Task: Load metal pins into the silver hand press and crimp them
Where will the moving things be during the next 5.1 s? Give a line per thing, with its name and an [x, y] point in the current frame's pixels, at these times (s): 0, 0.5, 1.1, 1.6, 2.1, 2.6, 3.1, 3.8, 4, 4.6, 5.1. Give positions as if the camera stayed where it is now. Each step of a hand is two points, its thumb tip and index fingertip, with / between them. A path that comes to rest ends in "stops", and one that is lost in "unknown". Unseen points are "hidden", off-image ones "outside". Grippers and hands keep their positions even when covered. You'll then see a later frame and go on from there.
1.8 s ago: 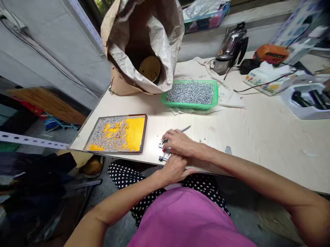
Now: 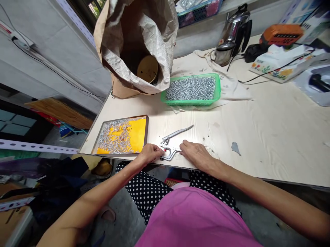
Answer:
silver hand press: [171, 147] [171, 148] [170, 149] [177, 146] [183, 143] [182, 139] [173, 141] [167, 145] [169, 142] [171, 140] [174, 142]
small metal pin: [163, 152] [163, 153] [163, 156] hidden hidden hidden hidden hidden [176, 97] hidden hidden
left hand: [165, 152]/[162, 156] [167, 156]/[161, 157] [167, 156]/[161, 159] [180, 154]/[183, 142] [189, 146]/[186, 141] [188, 143]/[186, 133] [194, 153]/[197, 150] [131, 125]/[134, 126] [134, 123]/[136, 123] [137, 121]/[137, 124] [165, 144]/[164, 145]
right hand: [182, 152]/[182, 152] [182, 152]/[182, 152] [184, 153]/[178, 134] [185, 153]/[178, 136] [190, 145]/[190, 142] [189, 142]/[187, 133] [189, 123]/[189, 123] [158, 131]/[157, 133] [176, 98]/[174, 99] [181, 143]/[180, 142] [185, 147]/[186, 147]

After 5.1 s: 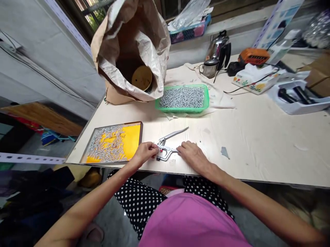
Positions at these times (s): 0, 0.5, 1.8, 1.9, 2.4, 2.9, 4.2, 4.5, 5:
silver hand press: [168, 148] [169, 147] [169, 148] [173, 148] [177, 144] [167, 144] stops
left hand: [159, 150]/[158, 151] [163, 152]/[159, 155] [166, 153]/[163, 150] [173, 156]/[174, 145] [178, 147]/[177, 145] [186, 160]/[188, 146] [132, 126]/[134, 128] stops
right hand: [179, 152]/[179, 153] [180, 151]/[180, 153] [179, 151]/[173, 139] [179, 151]/[172, 138] [182, 146]/[183, 145] [185, 134]/[183, 132] [170, 95]/[167, 91] [164, 144]/[163, 141] [169, 155]/[171, 149]

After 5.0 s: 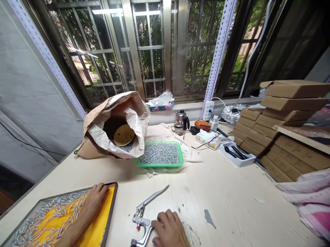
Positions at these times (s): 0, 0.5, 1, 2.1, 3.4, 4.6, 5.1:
silver hand press: [146, 221] [146, 222] [149, 221] [151, 221] [150, 226] [162, 223] [149, 232]
small metal pin: hidden hidden [128, 218] [140, 232] [139, 244] hidden hidden
left hand: [106, 192]/[108, 194] [105, 193]/[107, 194] [124, 224]/[124, 221] [144, 236]/[138, 241] [145, 243]/outside [162, 229]/[159, 226] outside/[174, 233]
right hand: [149, 238]/[153, 226] [169, 229]/[160, 221] [169, 225]/[162, 221] [170, 225]/[163, 220] [163, 231]/[156, 198] [167, 226]/[168, 224] [169, 207]/[169, 205]

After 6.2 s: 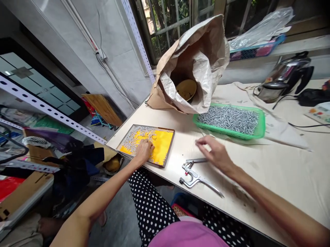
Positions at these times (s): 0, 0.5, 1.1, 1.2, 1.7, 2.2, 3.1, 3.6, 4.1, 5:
silver hand press: [194, 174] [196, 172] [204, 169] [204, 169] [205, 169] [205, 170] [216, 167] [217, 170] [205, 168] [197, 174]
small metal pin: hidden [169, 151] [193, 171] [193, 171] [192, 174] [192, 175] hidden hidden hidden hidden
left hand: [152, 146]/[152, 148] [168, 151]/[168, 153] [194, 171]/[191, 173] [193, 171]/[190, 174] [195, 174]/[189, 178] [195, 175]/[189, 178] [213, 175]/[215, 164] [214, 173]/[212, 172] [227, 203]/[231, 187] [162, 134]/[163, 136]
right hand: [199, 144]/[196, 145] [204, 169]/[203, 166] [212, 176]/[212, 178] [213, 175]/[211, 178] [212, 176]/[211, 172] [214, 182]/[213, 154] [218, 179]/[218, 165] [220, 175]/[221, 177] [225, 159]/[224, 159] [190, 164]/[187, 166]

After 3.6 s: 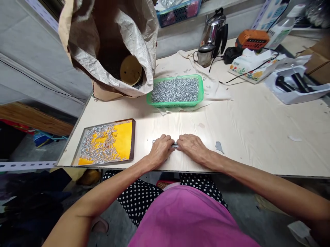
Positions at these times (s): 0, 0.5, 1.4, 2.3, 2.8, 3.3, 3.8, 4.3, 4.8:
silver hand press: [173, 145] [163, 147] [155, 157] [161, 150] stops
small metal pin: hidden hidden hidden [143, 140] [155, 155] [154, 157] [155, 159] [154, 160] hidden
left hand: [174, 147]/[173, 147] [186, 166]/[186, 153] [117, 130]/[121, 132] [140, 137]/[140, 137] [153, 157]/[152, 157] [154, 158]/[153, 159] [155, 160]/[153, 160] [155, 160]/[152, 162] [162, 156]/[158, 151]
right hand: [179, 146]/[180, 148] [180, 131]/[180, 131] [149, 150]/[148, 153] [173, 158]/[171, 153] [176, 154]/[174, 153] [178, 153]/[175, 153] [178, 153]/[176, 154] [176, 158]/[170, 133] [175, 152]/[171, 139]

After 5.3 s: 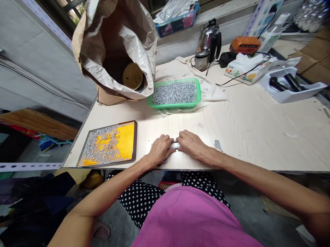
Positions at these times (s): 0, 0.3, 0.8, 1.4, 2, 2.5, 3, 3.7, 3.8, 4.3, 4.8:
silver hand press: [173, 145] [173, 144] [162, 146] [159, 149] [162, 149] stops
left hand: [175, 149]/[172, 144] [174, 146]/[172, 143] [188, 165]/[186, 150] [187, 167]/[183, 150] [122, 144]/[124, 143] [116, 142]/[117, 144] [152, 152]/[152, 155] [159, 154]/[152, 160] [160, 155]/[153, 159] [161, 157]/[154, 160] [159, 151]/[156, 151]
right hand: [179, 147]/[180, 143] [178, 145]/[179, 142] [177, 129]/[177, 130] [154, 156]/[156, 156] [166, 98]/[164, 93] [168, 153]/[166, 152] [172, 149]/[173, 152] [173, 149]/[172, 151] [172, 149]/[172, 151] [174, 154]/[168, 133] [174, 151]/[173, 141]

